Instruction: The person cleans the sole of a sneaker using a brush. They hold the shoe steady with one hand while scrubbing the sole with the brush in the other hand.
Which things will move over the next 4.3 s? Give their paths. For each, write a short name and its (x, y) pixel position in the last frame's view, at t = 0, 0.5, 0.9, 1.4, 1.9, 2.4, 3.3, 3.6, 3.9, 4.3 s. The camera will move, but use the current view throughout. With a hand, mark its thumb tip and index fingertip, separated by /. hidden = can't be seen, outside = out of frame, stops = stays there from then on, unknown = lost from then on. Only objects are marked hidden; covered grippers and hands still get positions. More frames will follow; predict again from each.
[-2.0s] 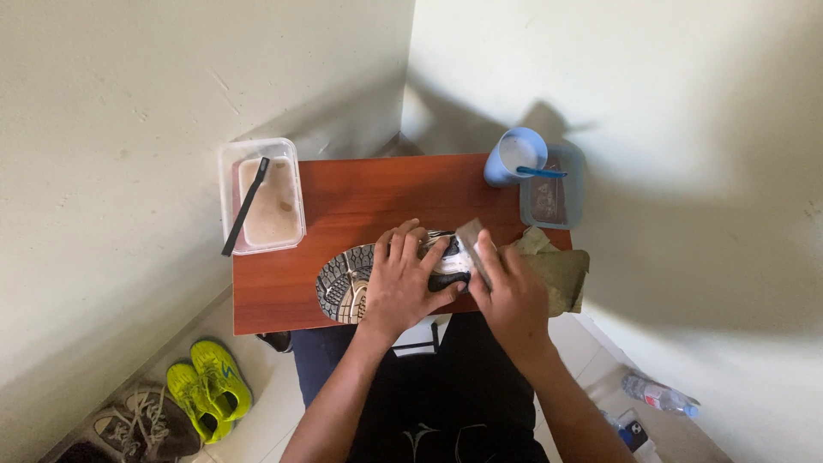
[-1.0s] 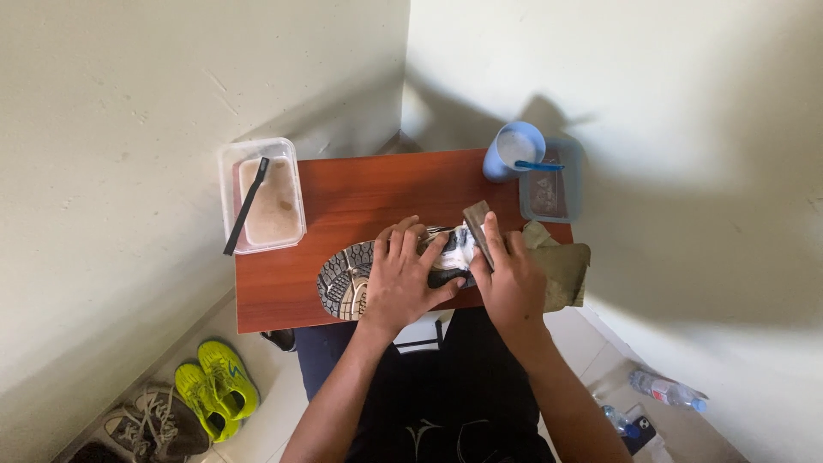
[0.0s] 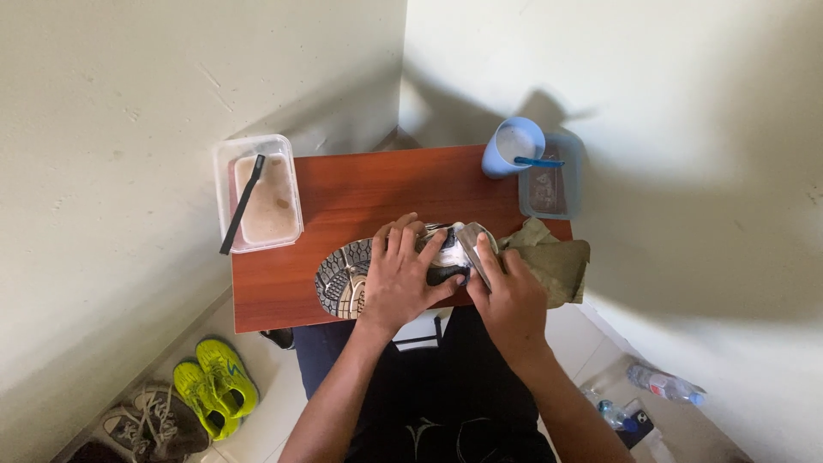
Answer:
wooden scrubbing brush: (476, 255) (474, 239) (503, 283) (478, 236) (494, 279) (484, 267) (500, 282) (488, 274) (475, 241) (472, 256)
right hand: (478, 272)/(480, 236) (475, 258)/(477, 223) (507, 300)/(500, 267) (476, 253)/(483, 219) (497, 295)/(497, 260) (485, 283)/(484, 250) (504, 295)/(500, 261) (491, 292)/(491, 257) (474, 259)/(479, 224) (475, 274)/(475, 239)

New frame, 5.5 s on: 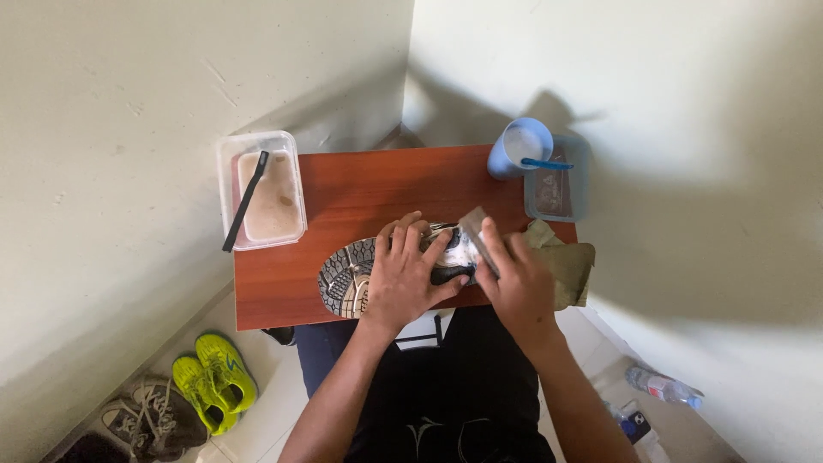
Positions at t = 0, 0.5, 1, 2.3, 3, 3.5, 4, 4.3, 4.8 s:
wooden scrubbing brush: (481, 239) (506, 284) (487, 228) (489, 262) (484, 253) (500, 276) (495, 277) (501, 280) (482, 246)
right hand: (482, 259)/(486, 222) (511, 301)/(504, 271) (485, 245)/(492, 209) (489, 277)/(492, 244) (483, 269)/(486, 234) (497, 293)/(504, 259) (499, 294)/(495, 259) (505, 299)/(504, 266) (477, 259)/(486, 226)

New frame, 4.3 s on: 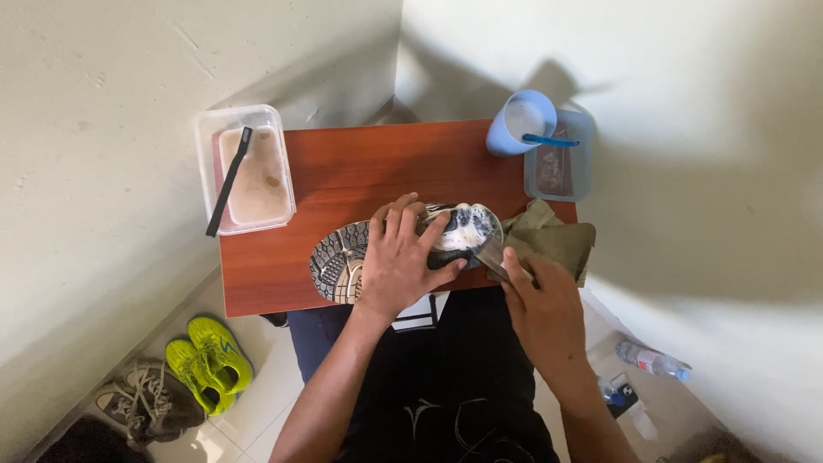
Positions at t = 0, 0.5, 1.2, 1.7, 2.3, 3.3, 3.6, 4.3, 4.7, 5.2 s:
wooden scrubbing brush: (502, 264) (482, 229) (493, 248) (489, 236) (496, 252) (502, 213) (519, 259) (517, 210) (516, 259) (502, 205)
right hand: (506, 284)/(505, 250) (477, 243)/(487, 208) (498, 268)/(494, 236) (492, 254)/(492, 220) (505, 275)/(495, 244) (495, 230)/(504, 194) (513, 272)/(522, 236) (522, 225)/(544, 194) (520, 279)/(532, 260) (504, 223)/(512, 185)

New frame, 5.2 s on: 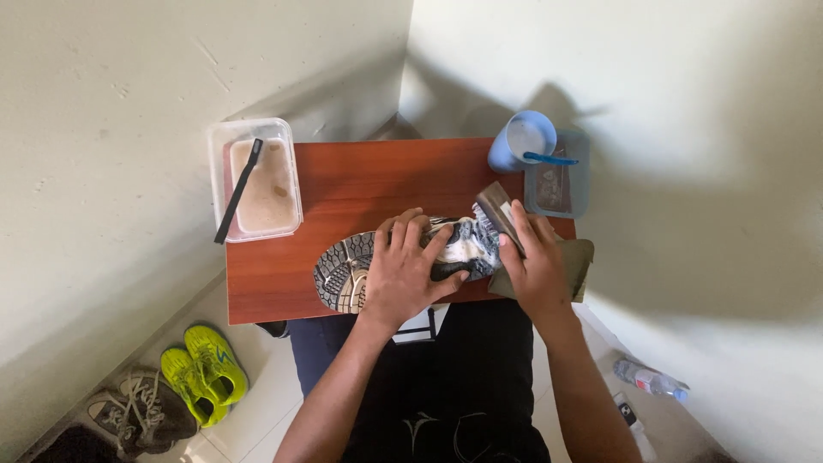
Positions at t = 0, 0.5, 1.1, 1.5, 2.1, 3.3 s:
wooden scrubbing brush: (503, 217) (500, 239) (512, 225) (515, 243) (502, 260) (535, 254)
right hand: (504, 235)/(513, 198) (499, 258)/(512, 220) (512, 244)/(523, 208) (513, 263)/(524, 230) (502, 281)/(506, 255) (538, 265)/(551, 233)

